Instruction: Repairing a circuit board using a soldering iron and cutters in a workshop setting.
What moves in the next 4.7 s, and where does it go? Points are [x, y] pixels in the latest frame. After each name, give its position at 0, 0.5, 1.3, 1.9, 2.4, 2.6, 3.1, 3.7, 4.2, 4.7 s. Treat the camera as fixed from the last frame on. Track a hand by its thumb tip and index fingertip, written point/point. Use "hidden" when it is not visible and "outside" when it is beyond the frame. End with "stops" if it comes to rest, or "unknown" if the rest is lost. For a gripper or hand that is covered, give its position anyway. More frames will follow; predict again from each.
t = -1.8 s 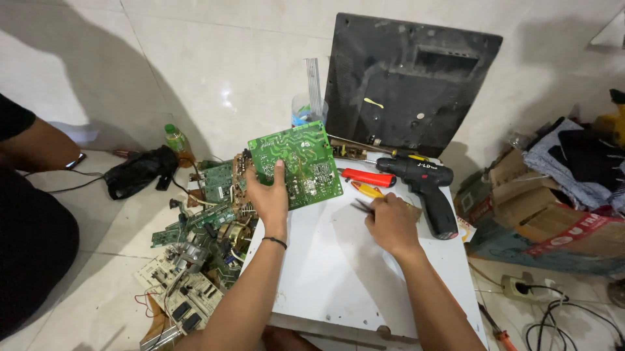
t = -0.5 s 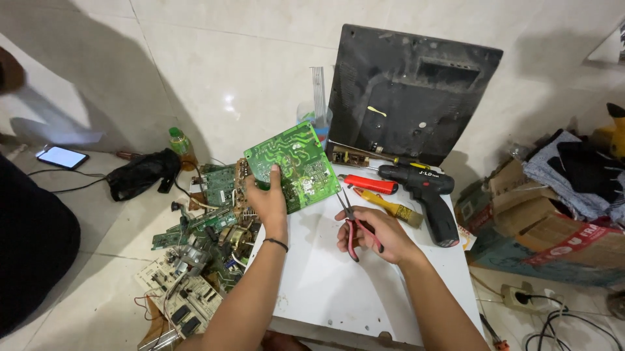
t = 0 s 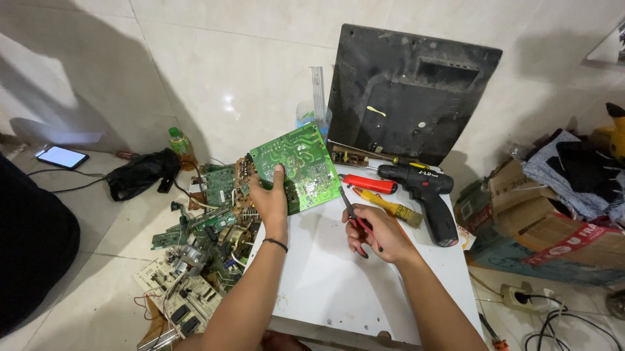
green circuit board: [296, 169] [305, 173] [322, 185] [337, 195] [295, 162] [285, 159] [305, 169] [313, 174] stops
red-handled needle-nose pliers: [353, 218] [351, 221] [348, 228] [346, 231] [347, 218] [363, 208] [366, 203] [363, 207] [369, 201] [356, 222]
left hand: [277, 167]/[267, 173] [288, 165]/[270, 176] [311, 173]/[308, 184] [330, 187]/[324, 201] [276, 161]/[261, 167] [264, 159]/[242, 171] [291, 163]/[283, 171] [298, 162]/[283, 166] [297, 165]/[288, 169] [295, 164]/[270, 166]
right hand: [357, 208]/[348, 217] [350, 214]/[344, 227] [347, 226]/[344, 240] [345, 230]/[340, 245] [349, 216]/[338, 230] [370, 201]/[352, 206] [356, 201]/[353, 202] [348, 215]/[349, 210] [355, 205]/[355, 200] [350, 221]/[353, 216]

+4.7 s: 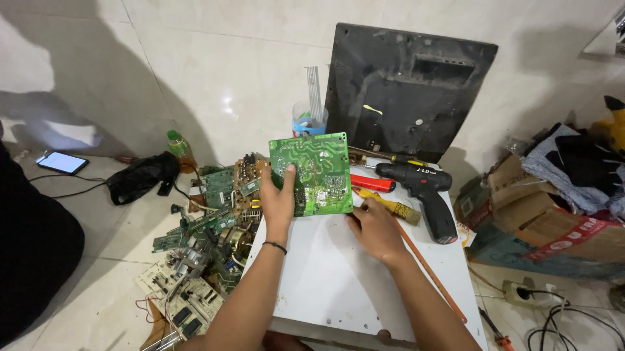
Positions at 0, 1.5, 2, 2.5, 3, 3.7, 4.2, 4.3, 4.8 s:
green circuit board: [311, 175] [304, 172] [306, 175] [310, 176] [308, 177] [311, 181] [312, 184] [314, 185] [316, 188]
left hand: [292, 164]/[268, 166] [287, 164]/[267, 167] [291, 164]/[266, 164] [297, 168]/[280, 170] [295, 168]/[276, 169] [297, 169]/[285, 173] [298, 172]/[283, 176] [300, 173]/[285, 176] [300, 175]/[288, 180]
right hand: [348, 220]/[352, 215] [349, 212]/[348, 207] stops

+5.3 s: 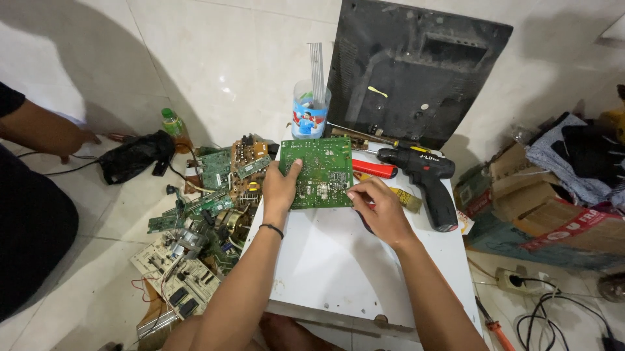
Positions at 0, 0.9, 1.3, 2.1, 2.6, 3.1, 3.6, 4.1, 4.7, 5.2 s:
green circuit board: [316, 173] [317, 175] [313, 172] [312, 165] [310, 159] [313, 160] [308, 155] [313, 156] [312, 157] [308, 154]
left hand: [301, 158]/[283, 163] [302, 161]/[290, 167] [297, 159]/[283, 167] [297, 151]/[285, 154] [294, 146]/[268, 148] [298, 149]/[275, 147] [290, 144]/[265, 147] [292, 148]/[284, 150] [294, 147]/[277, 148] [289, 141]/[265, 148]
right hand: [350, 196]/[350, 193] [352, 201]/[350, 195] [351, 205]/[347, 195] [349, 202]/[355, 181] [353, 199]/[353, 187] [352, 199]/[353, 190] [355, 196]/[348, 187] [358, 192]/[352, 190] [361, 188]/[353, 189] [360, 185]/[353, 183]

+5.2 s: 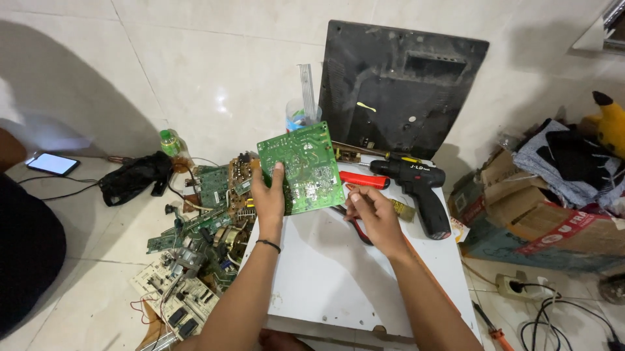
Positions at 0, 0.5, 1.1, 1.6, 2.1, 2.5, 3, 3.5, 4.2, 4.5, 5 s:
green circuit board: [302, 169] [293, 164] [281, 161] [284, 162] [288, 162] [292, 166] [296, 168] [299, 172] [296, 168] stops
red-handled needle-nose pliers: [353, 219] [352, 213] [344, 204] [343, 207] [347, 212] [347, 208] [349, 208] [351, 210] [354, 209] [361, 197] [363, 193]
left hand: [283, 157]/[260, 164] [271, 157]/[254, 166] [256, 159]/[245, 170] [261, 162]/[253, 167] [264, 164]/[251, 172] [270, 158]/[253, 169] [275, 161]/[260, 170] [277, 165]/[268, 171] [276, 157]/[263, 166] [275, 155]/[256, 161] [274, 159]/[263, 155]
right hand: [354, 196]/[347, 195] [353, 223]/[354, 209] [354, 203]/[335, 199] [351, 203]/[333, 206] [348, 200]/[331, 204] [348, 208]/[335, 209] [352, 209]/[338, 210] [354, 211]/[339, 214] [353, 202]/[346, 217] [350, 205]/[350, 191] [348, 203]/[350, 188]

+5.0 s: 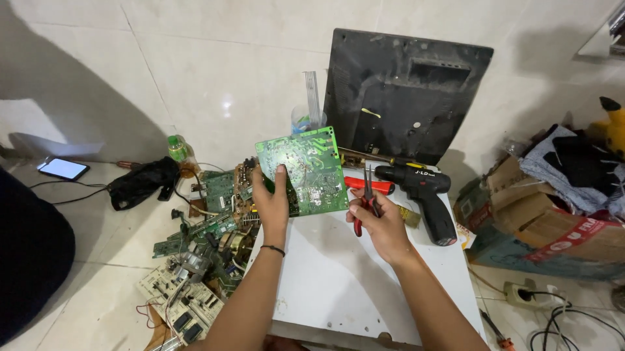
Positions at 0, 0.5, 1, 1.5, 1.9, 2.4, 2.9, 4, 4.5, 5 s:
red-handled needle-nose pliers: [367, 200] [368, 200] [350, 220] [352, 229] stops
left hand: [280, 166]/[269, 161] [282, 167]/[270, 160] [281, 162]/[263, 164] [288, 164]/[270, 167] [290, 167]/[276, 168] [291, 168]/[279, 169] [289, 167]/[275, 171] [286, 167]/[272, 169] [286, 168]/[276, 169] [282, 169]/[269, 167]
right hand: [353, 209]/[354, 194] [351, 210]/[356, 192] [344, 223]/[343, 216] [354, 205]/[351, 191] [352, 208]/[351, 197] [351, 213]/[349, 207] [351, 215]/[349, 206] [350, 208]/[353, 198] [351, 209]/[354, 195] [354, 203]/[356, 190]

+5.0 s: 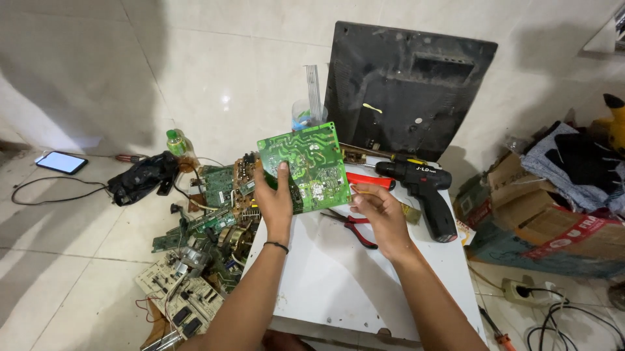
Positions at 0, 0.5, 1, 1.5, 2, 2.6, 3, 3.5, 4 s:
green circuit board: [305, 169] [288, 162] [286, 162] [291, 162] [295, 165] [305, 172] [306, 175] [325, 190] [290, 163]
red-handled needle-nose pliers: [353, 224] [358, 207] [354, 208] [351, 212] [352, 212] [348, 218] [345, 222] [346, 235] [340, 220]
left hand: [282, 165]/[270, 163] [264, 162]/[246, 169] [262, 161]/[245, 170] [268, 163]/[257, 165] [272, 162]/[262, 163] [285, 163]/[269, 169] [285, 167]/[275, 174] [311, 178]/[306, 185] [265, 163]/[256, 169]
right hand: [354, 200]/[357, 186] [358, 217]/[360, 209] [364, 207]/[347, 206] [359, 210]/[343, 214] [357, 208]/[344, 217] [347, 215]/[348, 239] [345, 219]/[351, 244] [340, 229]/[349, 255] [342, 222]/[327, 224]

